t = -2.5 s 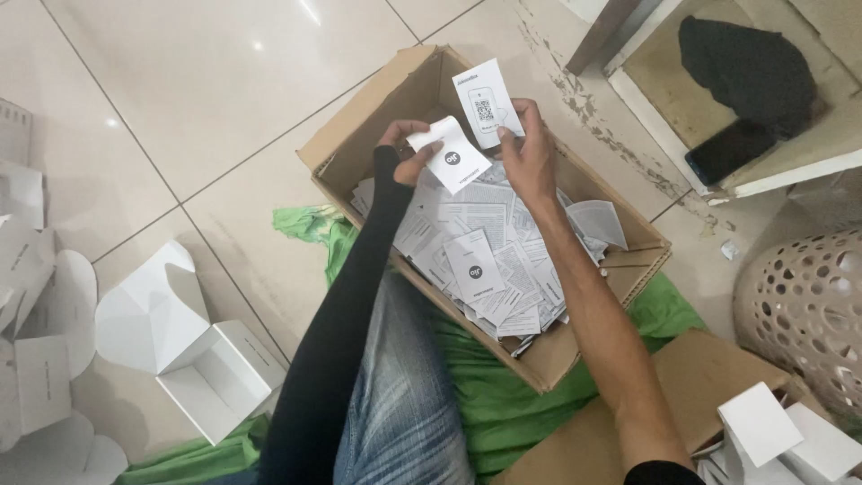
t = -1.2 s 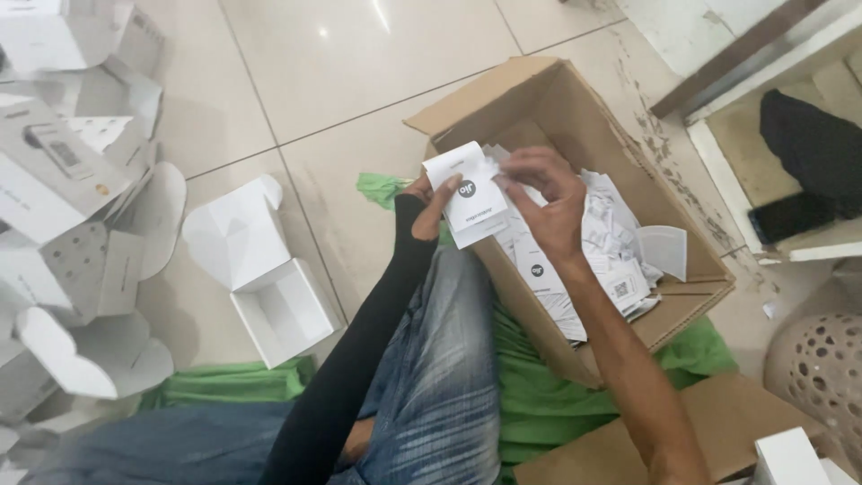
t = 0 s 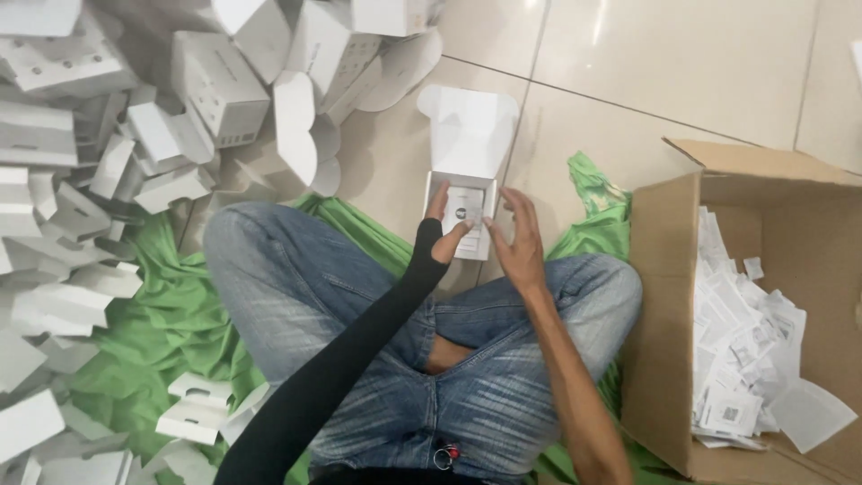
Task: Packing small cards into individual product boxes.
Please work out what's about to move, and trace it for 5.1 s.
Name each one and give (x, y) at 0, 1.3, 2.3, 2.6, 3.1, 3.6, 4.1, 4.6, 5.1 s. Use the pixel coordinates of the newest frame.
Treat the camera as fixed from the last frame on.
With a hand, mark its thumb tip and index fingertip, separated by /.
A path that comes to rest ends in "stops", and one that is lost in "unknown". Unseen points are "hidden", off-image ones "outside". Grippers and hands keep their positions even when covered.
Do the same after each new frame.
white QR code card: (470, 240) (412, 248) hidden hidden hidden hidden hidden hidden hidden
folded white slotted insert: hidden (182, 207) (471, 215) (468, 213) (459, 213) (465, 204) stops
folded white notched insert: (197, 408) (197, 408) (197, 408) (197, 408) (197, 408) (197, 408) (226, 429) (186, 328) (216, 306)
left hand: (469, 223)/(445, 181) (111, 243)/(54, 223) (465, 215)/(466, 192) (459, 205)/(462, 189) (436, 205)/(434, 186) (24, 442)/(8, 429) (219, 456)/(151, 450) outside/(135, 481) outside
right hand: (486, 223)/(502, 188) (160, 214)/(143, 188) (502, 218)/(501, 196) (499, 212)/(498, 195) (463, 195)/(458, 183) (111, 336)/(79, 324) (227, 448)/(166, 444) (124, 391)/(84, 377) outside/(161, 470)

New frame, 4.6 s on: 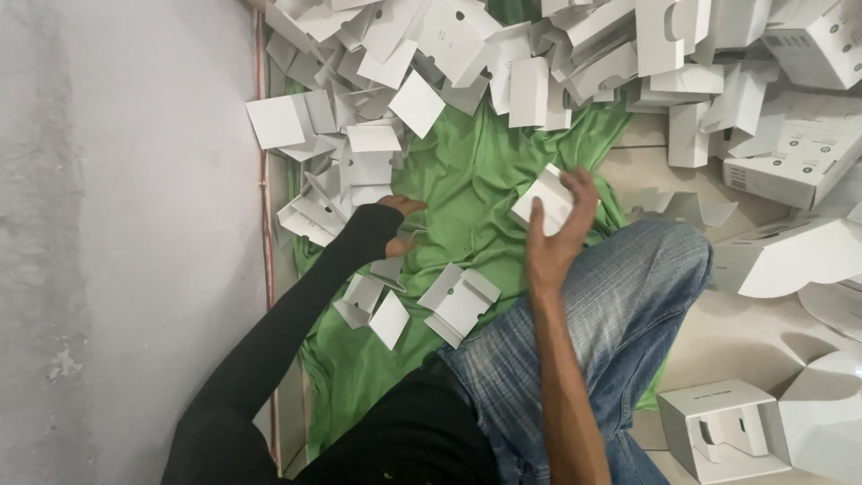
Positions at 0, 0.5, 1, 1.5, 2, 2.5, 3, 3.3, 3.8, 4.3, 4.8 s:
white product box with hinged lid: (741, 428) (741, 428) (741, 428) (741, 428) (741, 428) (741, 428) (758, 468) outside outside (737, 479) (726, 469)
white tray insert with round hole: (391, 267) (415, 242) (644, 362) outside outside outside outside outside hidden hidden hidden
left hand: (410, 245)/(421, 202) (427, 235)/(421, 228) (678, 346)/(696, 341) outside outside/(842, 478) (745, 473)/(815, 454) (834, 479)/(835, 438) outside/(861, 462) outside/(832, 457) (725, 457)/(761, 418) (644, 433)/(682, 399)
right hand: (538, 200)/(564, 176) (400, 276)/(436, 224) (660, 388)/(735, 365) outside outside outside outside outside outside outside outside

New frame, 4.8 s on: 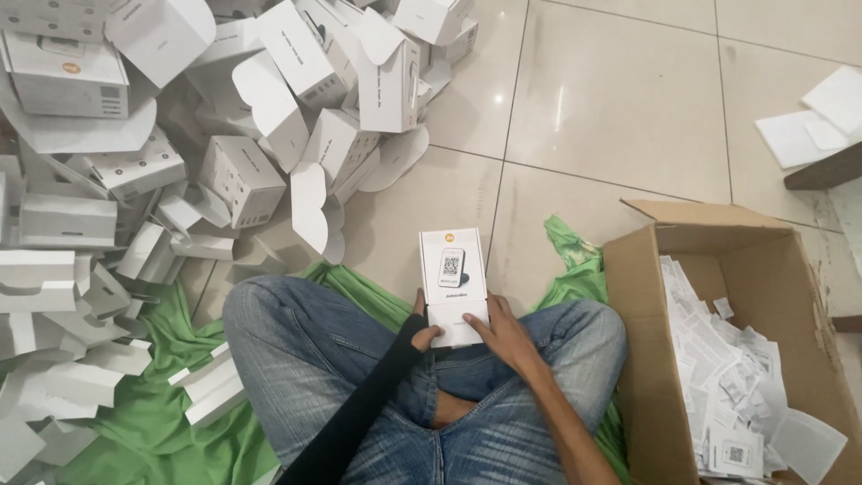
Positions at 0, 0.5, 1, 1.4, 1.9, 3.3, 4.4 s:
white product box with hinged lid: (454, 283) (457, 272) (480, 237) (493, 260) outside stops
white product box with hinged lid: (269, 115) (269, 115) (269, 115) (269, 115) (269, 115) (233, 148) (440, 273)
left hand: (439, 328)/(417, 287) (444, 303)/(421, 277) (461, 240)/(450, 203) (455, 294)/(467, 249) (513, 216)/(519, 156) (243, 170)/(205, 147) (440, 161)/(460, 158)
right hand: (468, 312)/(483, 288) (473, 303)/(490, 286) (501, 242)/(513, 220) (511, 304)/(518, 293) (516, 232)/(541, 185) (381, 126)/(360, 117) (485, 259)/(480, 242)

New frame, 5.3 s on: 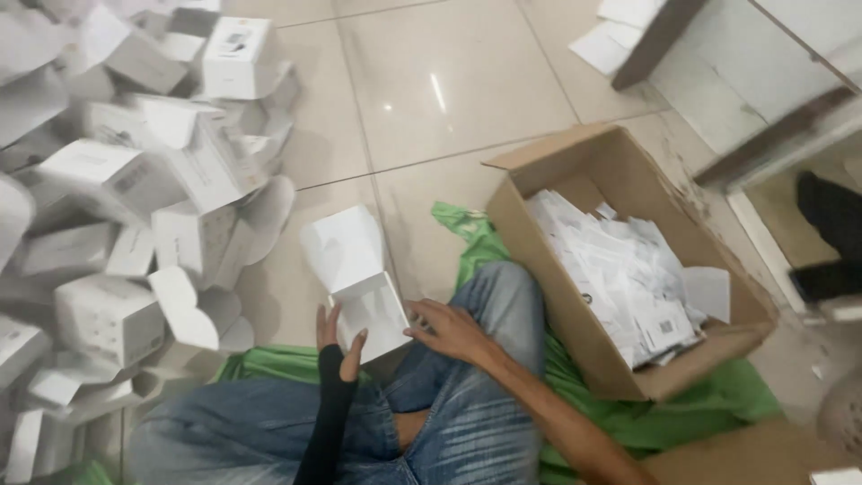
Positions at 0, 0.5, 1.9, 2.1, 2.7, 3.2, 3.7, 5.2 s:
white product box with hinged lid: (364, 303) (348, 312) stops
white printed leaflet cards: hidden hidden (588, 225) (595, 216) (615, 233) (578, 210) (570, 190) (368, 317)
left hand: (362, 331)/(338, 303) (566, 230)/(582, 206) (580, 223)/(582, 220) (595, 213)/(598, 206) (608, 230)/(603, 209) (574, 214)/(571, 203) (573, 190)/(571, 185) (371, 323)/(373, 308)
right hand: (407, 333)/(405, 305) (610, 266)/(615, 242) (592, 255)/(622, 208) (632, 226)/(628, 216) (638, 237)/(626, 224) (625, 264)/(625, 255) (630, 229)/(630, 210) (372, 337)/(354, 321)

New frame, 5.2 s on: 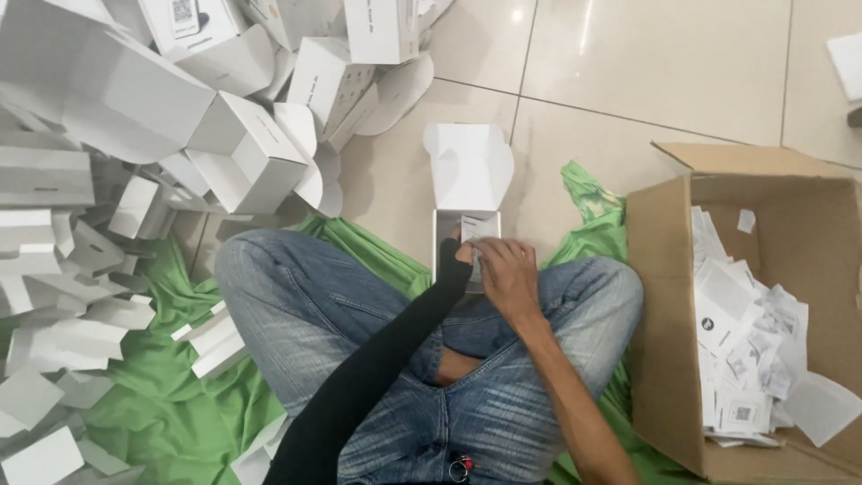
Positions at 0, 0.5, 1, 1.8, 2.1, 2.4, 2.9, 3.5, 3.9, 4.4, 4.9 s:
folded white notched insert: (211, 341) (211, 341) (211, 341) (183, 409) (215, 401) stops
white printed leaflet cards: (475, 236) (476, 253) (451, 245) stops
folded white slotted insert: hidden hidden (60, 376) (60, 376) (60, 376) (60, 376) (69, 384) (87, 363) (82, 378) (449, 298) (501, 234)
left hand: (471, 241)/(478, 228) (482, 239)/(465, 219) (92, 388)/(53, 367) (155, 450)/(138, 447) (145, 413)/(116, 412) (117, 387)/(79, 394) (121, 388)/(97, 386) (131, 362)/(130, 353) (99, 414)/(82, 408) (432, 268)/(437, 246) (483, 221)/(481, 203)
right hand: (485, 260)/(478, 236) (474, 258)/(468, 242) (182, 285)/(150, 269) (170, 417)/(163, 393) (145, 390)/(129, 365) (108, 389)/(70, 361) (134, 393)/(104, 392) (146, 374)/(101, 351) (165, 344)/(114, 329) (484, 289)/(459, 259) (520, 226)/(518, 203)

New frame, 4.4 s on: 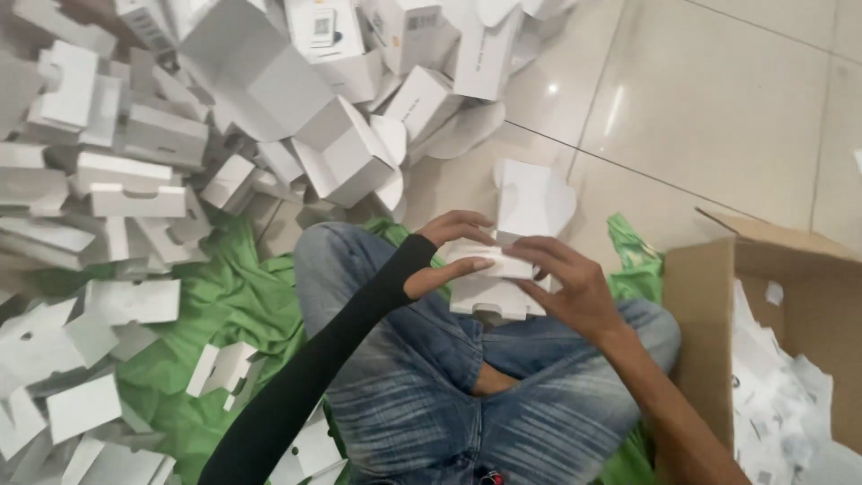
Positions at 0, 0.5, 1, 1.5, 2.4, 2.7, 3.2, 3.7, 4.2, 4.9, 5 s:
folded white slotted insert: (492, 280) (533, 253) (517, 254) (517, 262) (517, 262) (517, 262) (517, 262) (517, 262) hidden hidden hidden
white tray insert with round hole: (40, 344) (40, 344) (40, 344) (40, 344) (60, 351) (89, 333) (415, 304) (543, 233) (533, 239) stops
left hand: (479, 254)/(486, 236) (517, 240)/(517, 224) (504, 248)/(502, 236) (134, 317)/(117, 299) (95, 365)/(30, 392) (120, 361)/(33, 370) (369, 328)/(370, 262) (507, 247)/(516, 196) (507, 257)/(514, 210) (537, 188)/(525, 165) (533, 209)/(526, 181)
right hand: (517, 288)/(503, 253) (550, 251)/(551, 230) (533, 247)/(531, 243) (254, 238)/(234, 229) (148, 383)/(120, 382) (183, 330)/(158, 314) (467, 323)/(460, 266) (571, 263)/(579, 206) (565, 269)/(568, 223) (572, 201)/(590, 186) (567, 226)/(583, 197)

